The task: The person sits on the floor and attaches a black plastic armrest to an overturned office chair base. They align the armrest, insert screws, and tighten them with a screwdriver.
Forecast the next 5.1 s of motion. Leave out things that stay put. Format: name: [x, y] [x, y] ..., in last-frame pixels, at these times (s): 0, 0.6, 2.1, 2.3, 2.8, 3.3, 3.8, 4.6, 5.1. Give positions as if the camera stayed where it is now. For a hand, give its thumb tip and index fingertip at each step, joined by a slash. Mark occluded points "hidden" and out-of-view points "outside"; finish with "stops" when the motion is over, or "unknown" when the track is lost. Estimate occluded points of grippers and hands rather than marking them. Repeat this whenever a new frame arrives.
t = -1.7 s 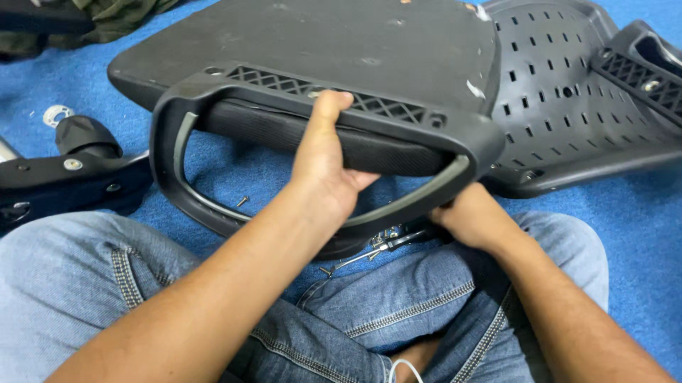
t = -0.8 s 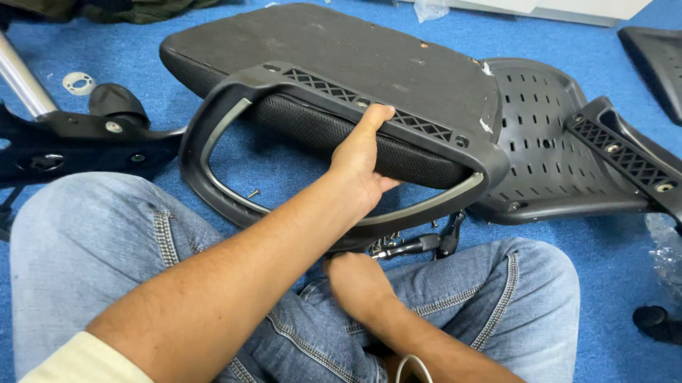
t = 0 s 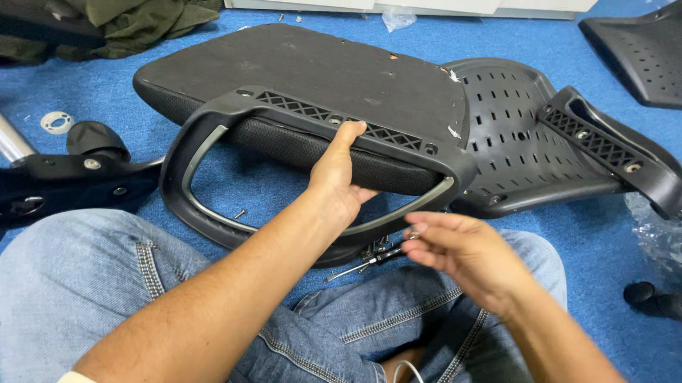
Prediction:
black chair seat cushion: [314, 77] [328, 75] stops
metal screw: [412, 234] [459, 145] [432, 152] [431, 153] [435, 152] [434, 148] [432, 151] [433, 137] [430, 145]
right hand: [424, 224]/[407, 219] [475, 145]/[462, 133] [440, 154]/[437, 153] [434, 152]/[432, 154] [467, 135]/[459, 132] [478, 171]/[440, 149] [475, 170]/[440, 150] [471, 158]/[442, 139] [493, 155]/[480, 141]

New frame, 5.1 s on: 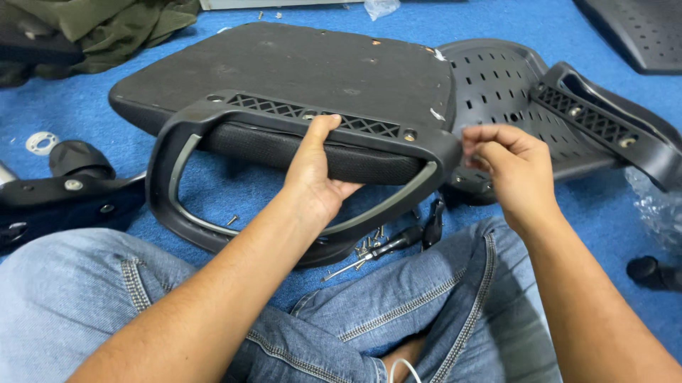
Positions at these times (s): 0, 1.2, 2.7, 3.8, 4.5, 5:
black plastic armrest: [290, 120] [292, 122] [288, 126] [291, 129] [296, 128] [298, 133]
black chair seat cushion: [295, 72] [295, 72] [287, 79] [286, 81] [288, 73] [282, 81]
black-handled screwdriver: [376, 252] [376, 252] [375, 255] [442, 206] [503, 96] [523, 64]
left hand: [337, 116]/[351, 126] [339, 120]/[351, 130] [334, 121]/[351, 131] [338, 128]/[353, 137] [342, 127]/[356, 137] [342, 132]/[352, 143]
right hand: [478, 147]/[464, 133] [428, 184]/[423, 195] [415, 218]/[419, 186] [447, 218]/[446, 196] [567, 26]/[548, 44] outside/[583, 9]

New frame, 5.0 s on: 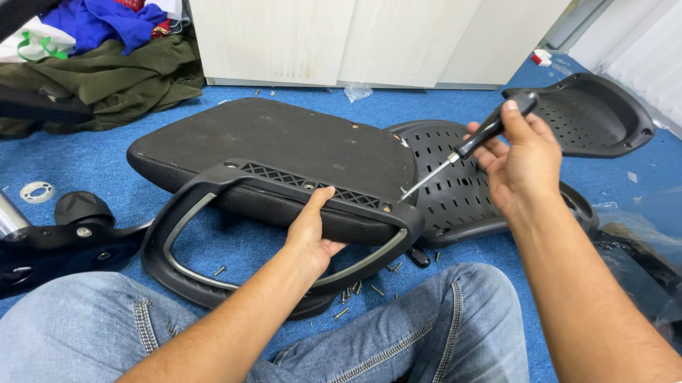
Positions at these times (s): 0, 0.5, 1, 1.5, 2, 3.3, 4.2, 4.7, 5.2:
black-handled screwdriver: [465, 150] [446, 144] [433, 141] [435, 136] [427, 140] [423, 137] [409, 137] [411, 136] [417, 141]
right hand: [513, 102]/[505, 111] [490, 91]/[486, 97] [473, 89]/[458, 94] [479, 80]/[460, 88] [469, 85]/[451, 92] [457, 88]/[470, 66] [412, 92]/[422, 62] [428, 76]/[428, 50] [426, 82]/[430, 59]

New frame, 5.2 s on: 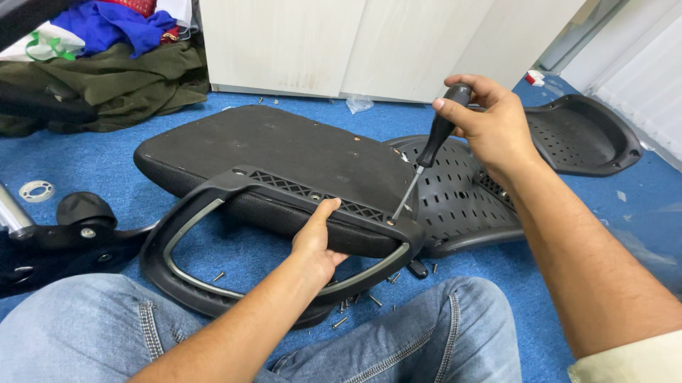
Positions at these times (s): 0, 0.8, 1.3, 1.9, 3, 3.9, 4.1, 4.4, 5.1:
right hand: [436, 103]/[440, 82] [454, 107]/[453, 88] [455, 112]/[452, 84] [456, 108]/[458, 86] [446, 104]/[447, 86] [437, 96]/[442, 70] [441, 92]/[444, 88] [446, 104]/[455, 75] [463, 108]/[461, 84]

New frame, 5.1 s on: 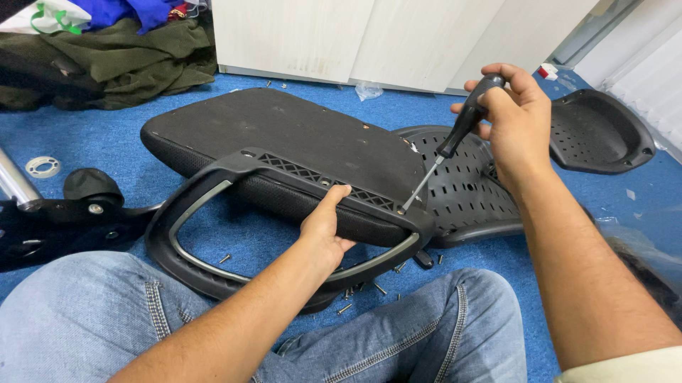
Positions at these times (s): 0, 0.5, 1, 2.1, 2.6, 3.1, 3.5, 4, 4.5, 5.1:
right hand: [484, 96]/[484, 71] [484, 92]/[475, 73] [472, 87]/[477, 65] [470, 91]/[492, 58] [473, 91]/[490, 61] [483, 94]/[492, 72] [474, 93]/[488, 74] [463, 92]/[480, 60] [449, 88]/[470, 58] [461, 91]/[478, 61]

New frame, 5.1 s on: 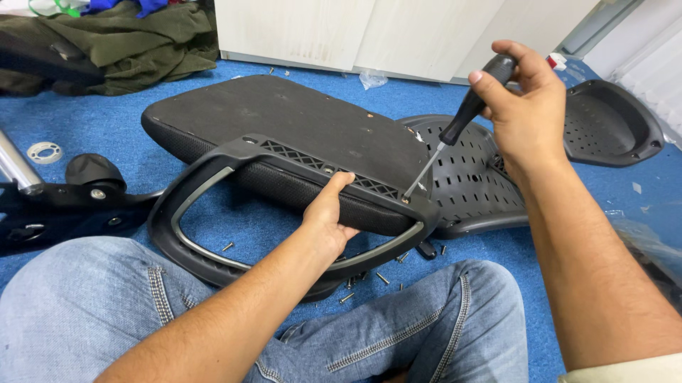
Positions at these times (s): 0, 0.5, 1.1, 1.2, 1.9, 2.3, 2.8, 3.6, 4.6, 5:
black-handled screwdriver: [450, 134] [445, 134] [439, 134] [435, 132] [443, 133] [448, 135] [446, 136] [445, 137] [452, 139] [440, 137]
right hand: [471, 76]/[489, 44] [461, 75]/[485, 51] [443, 73]/[457, 47] [445, 72]/[459, 32] [475, 76]/[474, 50] [473, 81]/[494, 46] [462, 70]/[477, 43] [480, 76]/[482, 52] [497, 86]/[496, 50] [476, 81]/[480, 42]

